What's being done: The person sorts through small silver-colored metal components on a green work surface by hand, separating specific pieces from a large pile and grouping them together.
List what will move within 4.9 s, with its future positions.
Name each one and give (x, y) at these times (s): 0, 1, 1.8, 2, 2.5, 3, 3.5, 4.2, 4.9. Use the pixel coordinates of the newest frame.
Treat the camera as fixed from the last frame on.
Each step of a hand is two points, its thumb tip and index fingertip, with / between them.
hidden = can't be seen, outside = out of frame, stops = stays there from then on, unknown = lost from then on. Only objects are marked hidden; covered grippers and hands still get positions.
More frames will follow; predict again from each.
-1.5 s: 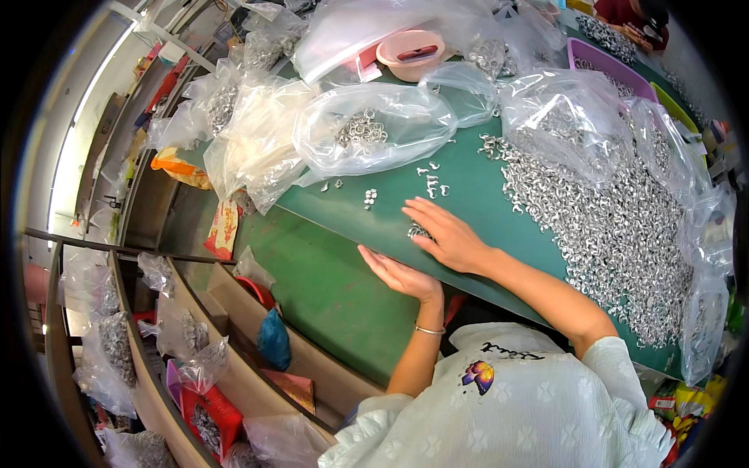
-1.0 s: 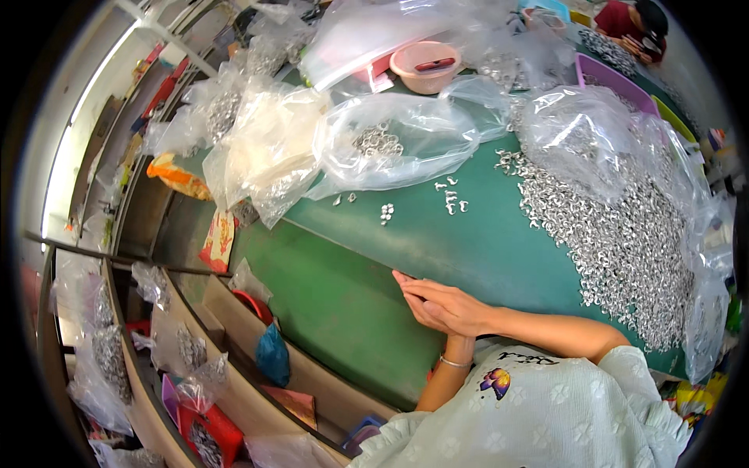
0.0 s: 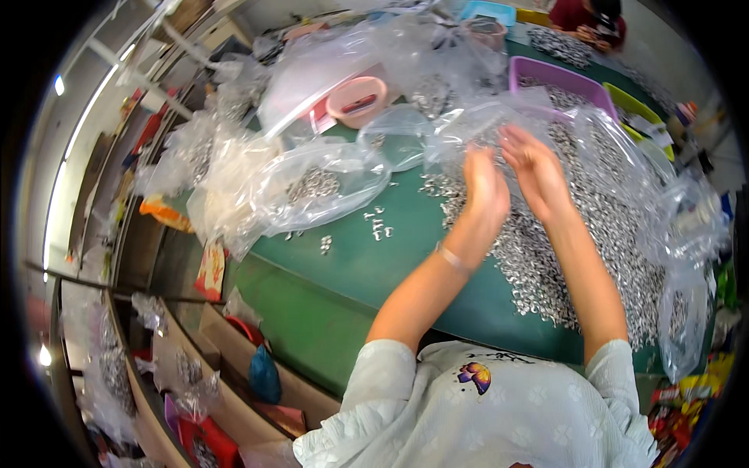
small bunch of silver metal parts: (378, 223) hidden hidden hidden (591, 268) hidden hidden hidden hidden
large pile of silver metal parts: (562, 240) (562, 240) (562, 240) (562, 240) (562, 240) (562, 240) (572, 254) (586, 261) (585, 257)
left hand: (480, 148)/(483, 139) (409, 324)/(419, 340) (410, 321)/(418, 326) (441, 326)/(442, 341) (600, 252)/(604, 257) (678, 295)/(676, 290) (522, 283)/(534, 261) (532, 288)/(541, 244) (505, 295)/(518, 269)
right hand: (513, 141)/(505, 127) (381, 259)/(371, 239) (421, 351)/(410, 339) (538, 289)/(540, 275) (600, 319)/(607, 311) (603, 330)/(611, 324) (565, 332)/(588, 304) (518, 436)/(524, 438) (537, 393)/(543, 401)

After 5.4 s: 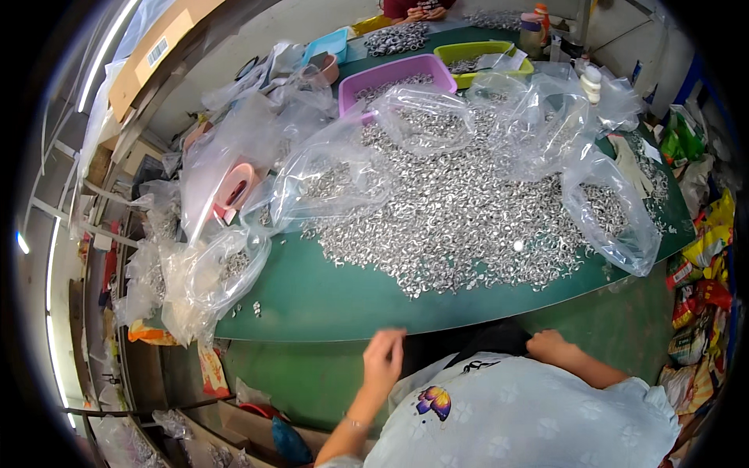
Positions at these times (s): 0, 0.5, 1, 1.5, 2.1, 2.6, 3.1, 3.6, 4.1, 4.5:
large pile of silver metal parts: (456, 216) (456, 205) (443, 209) (441, 211) (439, 218) (449, 211) (437, 220) (438, 218) (441, 219) (444, 220)
left hand: (400, 338)/(403, 330) (408, 249)/(398, 224) (358, 288)/(354, 268) (333, 262)/(331, 247) (353, 296)/(335, 270) (331, 257)/(322, 237) (340, 285)/(335, 268) (349, 286)/(347, 264) (337, 289)/(341, 266) (334, 271)/(336, 245)
right hand: (525, 357)/(532, 352) (416, 296)/(423, 248) (363, 291)/(355, 265) (358, 259)/(347, 235) (376, 297)/(362, 272) (369, 230)/(360, 211) (383, 271)/(367, 254) (370, 284)/(359, 263) (378, 288)/(365, 274) (368, 259)/(359, 241)

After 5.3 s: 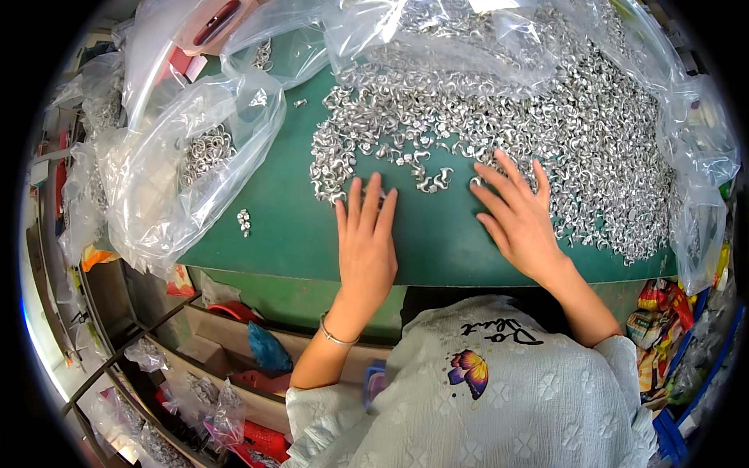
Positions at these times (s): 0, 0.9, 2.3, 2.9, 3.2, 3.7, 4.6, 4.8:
left hand: (386, 228)/(396, 188) (410, 235)/(418, 214) (440, 202)/(460, 176) (442, 201)/(466, 174) (412, 187)/(425, 160) (447, 193)/(456, 170) (451, 177)/(464, 160) (425, 173)/(437, 153)
right hand: (476, 218)/(468, 180) (458, 278)/(448, 225) (494, 208)/(494, 177) (519, 178)/(523, 149) (481, 231)/(475, 195) (513, 192)/(514, 157) (489, 186)/(490, 154) (500, 216)/(496, 186)

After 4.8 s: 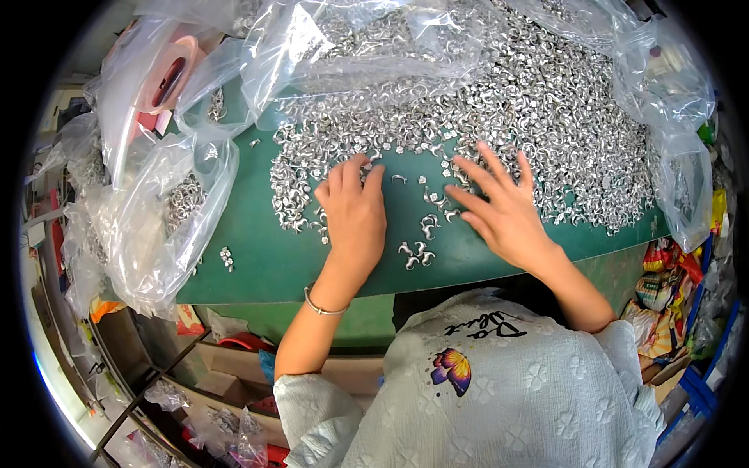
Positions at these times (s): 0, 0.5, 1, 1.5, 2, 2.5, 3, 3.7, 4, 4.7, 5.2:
small group of curved silver metal clasps: (419, 247) (419, 247) (429, 241) (431, 244) (434, 243) hidden hidden (434, 230) (433, 234) (439, 257) (439, 257)
left hand: (380, 186)/(387, 165) (419, 201)/(426, 182) (419, 232)/(429, 209) (424, 224)/(428, 213) (432, 207)/(441, 190) (448, 248)/(458, 230) (446, 227)/(458, 201) (431, 239)/(429, 208) (425, 241)/(427, 213) (439, 252)/(444, 228) (439, 170)/(447, 156)
right hand: (463, 213)/(452, 185) (472, 203)/(469, 179) (462, 258)/(455, 221) (479, 228)/(475, 188) (476, 228)/(479, 190) (486, 237)/(484, 201) (485, 251)/(479, 228) (460, 237)/(452, 213) (455, 246)/(442, 227) (523, 224)/(533, 196) (533, 179)/(528, 158)

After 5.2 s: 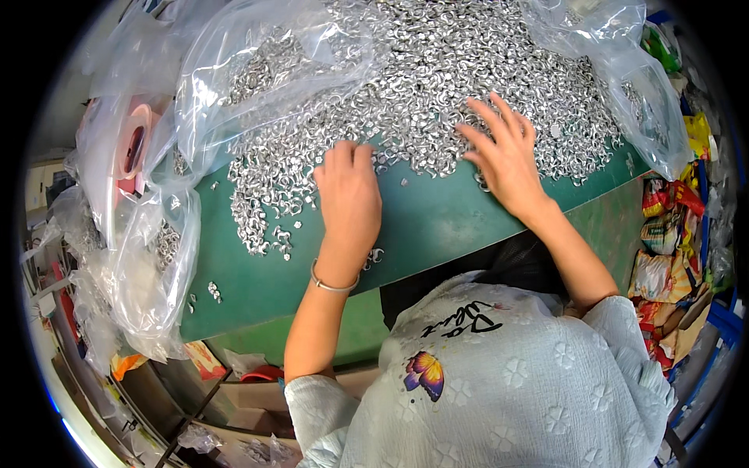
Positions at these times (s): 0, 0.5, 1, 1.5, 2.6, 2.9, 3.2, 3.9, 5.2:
small group of curved silver metal clasps: (373, 257) (373, 257) (374, 249) (374, 243) (379, 230) (376, 248) (376, 248) (376, 244) (362, 249)
left hand: (375, 169)/(377, 153) (365, 178)/(378, 148) (399, 219)/(393, 198) (370, 219)/(368, 204) (381, 235)/(376, 220) (363, 224)/(356, 204) (369, 236)/(367, 217) (368, 243)/(366, 219) (294, 194)/(286, 185)
right hand: (474, 151)/(460, 132) (430, 245)/(419, 210) (455, 212)/(455, 180) (435, 260)/(429, 215) (391, 179)/(391, 169) (396, 181)/(397, 170) (414, 169)/(407, 163) (390, 214)/(390, 207) (335, 174)/(333, 163)

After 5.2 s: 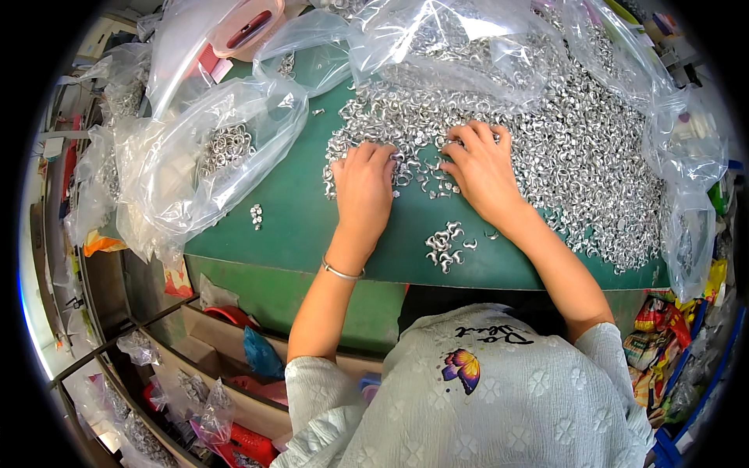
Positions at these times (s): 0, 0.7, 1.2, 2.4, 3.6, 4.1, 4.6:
large pile of silver metal parts: (568, 158) (568, 158) (568, 158) (568, 158) (554, 149) (551, 152) (547, 154)
left hand: (396, 162)/(394, 149) (397, 177)/(400, 170) (419, 227)/(436, 210) (321, 187)/(317, 169) (346, 161)/(340, 152) (340, 178)/(337, 170) (385, 207)/(384, 196)
right hand: (443, 165)/(446, 155) (463, 213)/(464, 211) (507, 167)/(511, 164) (370, 167)/(372, 164) (374, 157)/(368, 144) (387, 158)/(375, 146) (360, 126)/(359, 123)

